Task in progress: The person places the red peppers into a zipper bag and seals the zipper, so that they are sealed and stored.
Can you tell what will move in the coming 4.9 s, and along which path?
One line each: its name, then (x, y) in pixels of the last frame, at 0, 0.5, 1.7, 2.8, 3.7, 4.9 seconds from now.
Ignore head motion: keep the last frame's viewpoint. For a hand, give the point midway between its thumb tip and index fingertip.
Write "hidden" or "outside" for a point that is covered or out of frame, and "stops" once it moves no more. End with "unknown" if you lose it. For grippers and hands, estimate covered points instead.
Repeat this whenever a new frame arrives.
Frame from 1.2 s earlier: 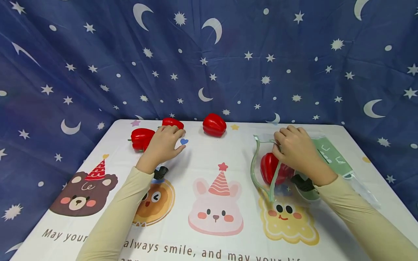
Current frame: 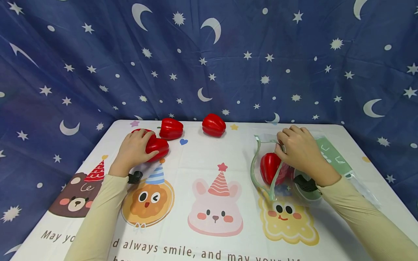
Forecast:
red bell pepper: (156, 149) (156, 149) (158, 150) (158, 151) (158, 152) (167, 148)
left hand: (154, 144) (151, 145) (154, 149) (154, 151) (153, 152) (162, 150)

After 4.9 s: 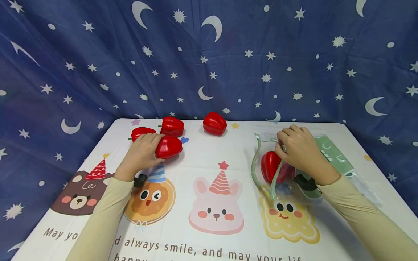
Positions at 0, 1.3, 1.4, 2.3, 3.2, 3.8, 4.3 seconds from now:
red bell pepper: (168, 147) (196, 148) (200, 149) (236, 160) (250, 164) (255, 166) (260, 164)
red bell pepper: (275, 167) (275, 167) (275, 167) (275, 167) (275, 167) (280, 169) (284, 169)
left hand: (163, 148) (192, 147) (195, 149) (231, 159) (246, 163) (251, 165) (256, 163)

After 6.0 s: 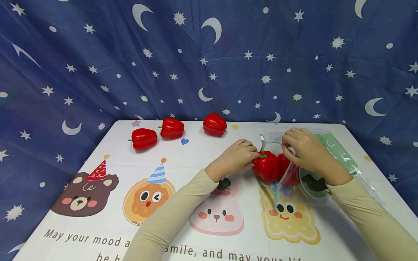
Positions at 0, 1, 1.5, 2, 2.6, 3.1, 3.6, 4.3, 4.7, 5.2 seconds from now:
red bell pepper: (266, 165) (273, 167) stops
red bell pepper: (288, 168) (327, 164) stops
left hand: (256, 160) (258, 163) (254, 160) (247, 157) (233, 146) (221, 135) (213, 125) (211, 123) stops

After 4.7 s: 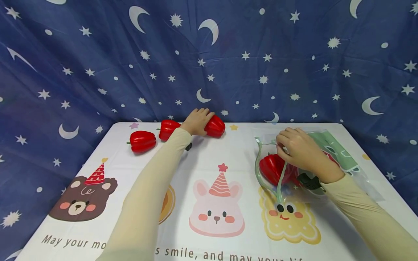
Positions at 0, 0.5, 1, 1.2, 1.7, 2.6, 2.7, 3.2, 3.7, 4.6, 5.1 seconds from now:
red bell pepper: (214, 126) (213, 126) (215, 127) (214, 127) (214, 128) (214, 129) (214, 129) (214, 130) (213, 130) (222, 137) (233, 147)
left hand: (209, 124) (208, 124) (210, 124) (210, 124) (210, 125) (209, 127) (210, 127) (210, 129) (210, 130) (218, 136) (227, 146)

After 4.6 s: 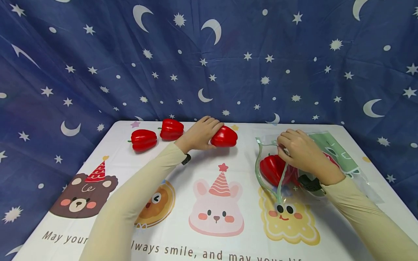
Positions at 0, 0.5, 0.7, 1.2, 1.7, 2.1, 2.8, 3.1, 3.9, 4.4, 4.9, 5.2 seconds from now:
red bell pepper: (223, 137) (234, 147) (238, 154) (247, 168) (253, 173) (257, 167) (261, 165) (266, 167) (267, 169) (269, 169) (271, 167) (273, 166)
red bell pepper: (327, 164) (327, 164) (327, 164) (327, 164) (327, 164) (327, 164) (327, 164) (327, 164) (327, 164) (327, 164) (327, 164) (336, 166)
left hand: (219, 136) (228, 146) (232, 153) (241, 167) (247, 170) (250, 165) (258, 162) (261, 164) (259, 161) (261, 163) (258, 161) (261, 159)

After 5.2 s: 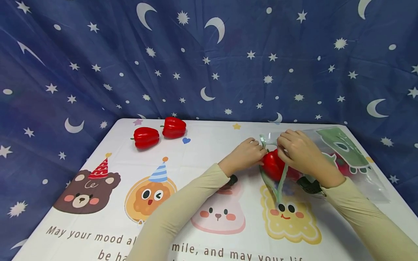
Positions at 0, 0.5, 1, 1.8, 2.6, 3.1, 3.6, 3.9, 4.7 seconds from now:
left hand: (263, 158) (262, 157) (251, 162) (246, 155) (227, 146) (213, 138) (199, 133) (189, 128) (174, 125)
right hand: (280, 148) (280, 146) (276, 145) (273, 148) (271, 151) stops

